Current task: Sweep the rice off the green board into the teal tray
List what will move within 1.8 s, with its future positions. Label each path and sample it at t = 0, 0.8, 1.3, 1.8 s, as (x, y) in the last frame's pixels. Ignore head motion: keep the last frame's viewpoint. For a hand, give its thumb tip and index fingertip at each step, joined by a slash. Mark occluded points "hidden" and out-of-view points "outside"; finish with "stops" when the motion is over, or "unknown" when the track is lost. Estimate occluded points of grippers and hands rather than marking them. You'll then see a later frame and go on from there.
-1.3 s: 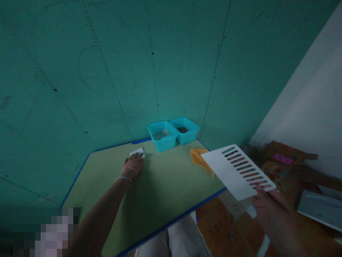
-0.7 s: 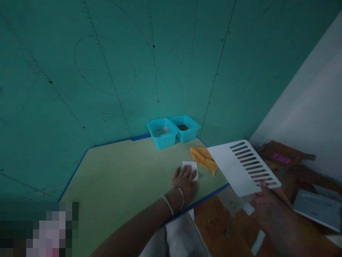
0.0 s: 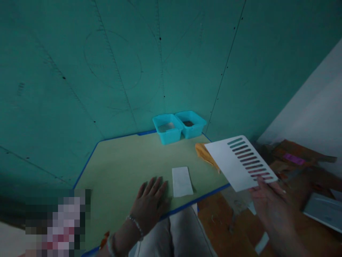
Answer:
white slotted plastic scraper: (240, 162) (237, 163) (230, 161) hidden
white folded tissue: (182, 181) (147, 187) (148, 198) (203, 171)
left hand: (168, 199)/(167, 183) (154, 200)/(157, 184) (162, 211)/(158, 192) (218, 186)/(210, 170)
right hand: (258, 177)/(258, 170) (253, 177)/(253, 171) (245, 175)/(246, 169) unknown

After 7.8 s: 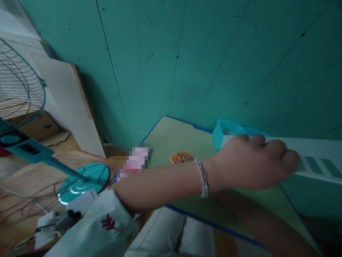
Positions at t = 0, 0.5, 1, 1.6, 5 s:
white slotted plastic scraper: (297, 153) (275, 160) (210, 126) (196, 123) (190, 132)
orange cloth: hidden hidden (196, 155) (206, 151) (215, 159)
left hand: (283, 158)/(275, 159) (281, 171)/(275, 173) (204, 131)/(205, 130) (188, 128)/(190, 126) (185, 133)/(189, 128)

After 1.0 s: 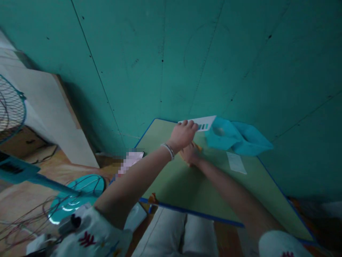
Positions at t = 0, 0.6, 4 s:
white slotted plastic scraper: (199, 124) (186, 123) (181, 132)
orange cloth: (189, 153) (198, 149) (207, 155)
left hand: (194, 130)/(195, 129) (179, 129)/(181, 127) (176, 134)/(179, 128)
right hand: (175, 155)/(175, 149) (189, 149)/(187, 142) (190, 152)/(188, 146)

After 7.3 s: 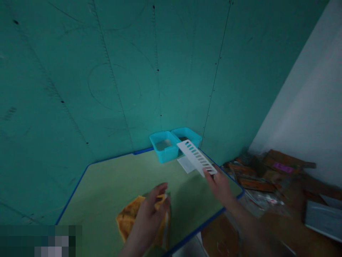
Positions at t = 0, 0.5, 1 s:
white slotted plastic scraper: (196, 158) (210, 163) (212, 163)
orange cloth: (140, 218) (147, 219) (177, 181)
left hand: (166, 197)/(165, 186) (154, 223)/(152, 209) (181, 187)/(182, 177)
right hand: (205, 171)/(203, 170) (218, 165)/(220, 167) (218, 165)/(221, 165)

